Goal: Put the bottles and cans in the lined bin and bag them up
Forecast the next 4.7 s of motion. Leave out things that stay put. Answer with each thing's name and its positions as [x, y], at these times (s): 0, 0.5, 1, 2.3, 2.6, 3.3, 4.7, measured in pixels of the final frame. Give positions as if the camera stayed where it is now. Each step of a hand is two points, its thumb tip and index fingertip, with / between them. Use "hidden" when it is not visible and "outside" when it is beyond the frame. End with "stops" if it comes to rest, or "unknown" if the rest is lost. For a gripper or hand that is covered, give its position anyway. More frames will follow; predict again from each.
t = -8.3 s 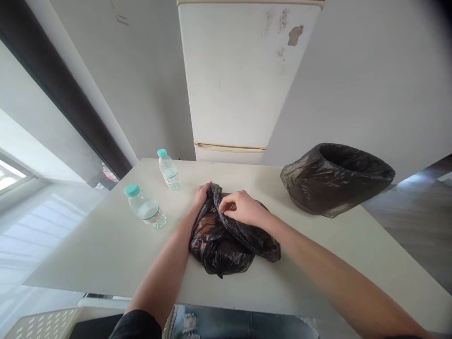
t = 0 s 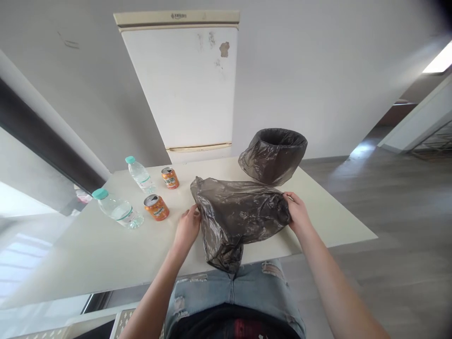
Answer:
loose black plastic bag: [237, 217] [233, 214] [234, 215] [224, 216] [222, 218] [222, 216] [223, 214]
left hand: [197, 219]/[201, 209] [198, 231]/[206, 221] [215, 235]/[207, 220] [195, 225]/[197, 226] unknown
right hand: [280, 193]/[282, 197] [280, 206]/[281, 198] [280, 203]/[275, 201] [265, 208]/[262, 207] [266, 209]/[262, 205] [269, 213]/[263, 209] [266, 213]/[261, 195]

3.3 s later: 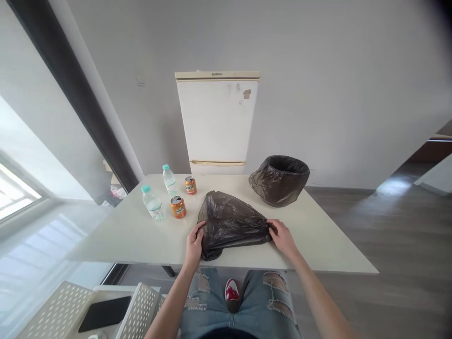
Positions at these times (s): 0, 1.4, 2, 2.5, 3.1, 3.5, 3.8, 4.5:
loose black plastic bag: [230, 223] [231, 222] [230, 229] [229, 226] [235, 221] [239, 223] stops
left hand: [203, 230]/[205, 224] [230, 225]/[222, 209] [223, 208]/[220, 203] [227, 251]/[224, 236] [199, 234]/[206, 217] [237, 238]/[237, 207] [224, 228]/[221, 215] [219, 233]/[217, 223]
right hand: [271, 229]/[266, 224] [269, 228]/[265, 212] [264, 229]/[260, 220] [264, 229]/[260, 220] [269, 229]/[262, 219] [272, 228]/[264, 221] [275, 228]/[267, 221] [241, 222]/[234, 213]

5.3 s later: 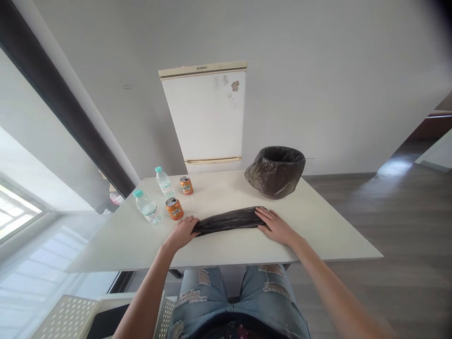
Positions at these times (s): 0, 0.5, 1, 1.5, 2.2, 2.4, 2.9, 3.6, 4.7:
loose black plastic bag: [226, 221] [220, 224] [220, 226] [221, 226] [226, 224] [226, 224] [227, 225] [227, 225] [241, 221]
left hand: [199, 232]/[200, 225] [249, 223]/[245, 206] [264, 222]/[262, 209] [255, 223]/[252, 210] [224, 225]/[220, 212] [217, 227]/[213, 214] [200, 232]/[196, 218] [192, 231]/[191, 233] [210, 243]/[212, 228]
right hand: [258, 227]/[253, 212] [263, 219]/[257, 207] stops

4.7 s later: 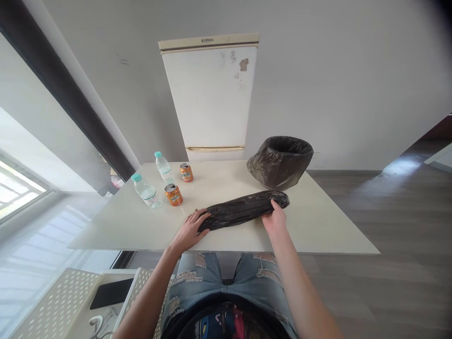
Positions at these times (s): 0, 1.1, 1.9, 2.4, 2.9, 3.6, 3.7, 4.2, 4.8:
loose black plastic bag: [240, 210] [226, 216] [217, 218] [217, 217] [219, 217] [216, 218] [216, 218] [215, 218] [216, 210]
left hand: [208, 229]/[210, 215] [204, 224]/[208, 215] [199, 221]/[210, 214] [225, 219]/[224, 206] [217, 221]/[216, 208] [209, 222]/[207, 208] [207, 222]/[206, 208] [197, 222]/[199, 214] [194, 209]/[199, 207]
right hand: [271, 199]/[270, 197] [215, 224]/[209, 206] [225, 219]/[221, 209] [227, 220]/[222, 207] [225, 221]/[223, 208] [224, 221]/[223, 207] [226, 219]/[223, 206] [233, 216]/[230, 208] [237, 208]/[233, 208]

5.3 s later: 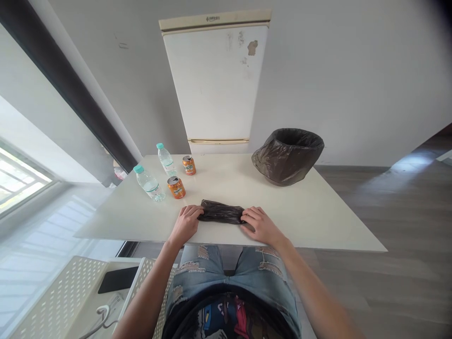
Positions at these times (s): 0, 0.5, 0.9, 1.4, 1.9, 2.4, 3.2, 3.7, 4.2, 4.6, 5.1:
loose black plastic bag: [222, 213] [219, 210] [222, 212] [222, 213] [226, 212] [230, 210] [219, 216] [223, 220] [214, 224] [212, 225] [215, 222]
left hand: [194, 219]/[206, 213] [219, 214]/[221, 202] [223, 219]/[222, 205] [213, 217]/[216, 205] [210, 217]/[213, 204] [218, 218]/[218, 207] [218, 221]/[217, 212] [214, 228]/[220, 221] [194, 214]/[198, 208] [194, 215]/[199, 211] [194, 215]/[199, 212]
right hand: [243, 224]/[239, 221] [224, 213]/[222, 202] [225, 213]/[223, 206] [232, 214]/[228, 202] [245, 207]/[247, 203] [241, 199]/[243, 204] [227, 213]/[217, 203] [227, 229]/[217, 204] [211, 233]/[203, 219] [210, 230]/[201, 219] [208, 236]/[198, 226]

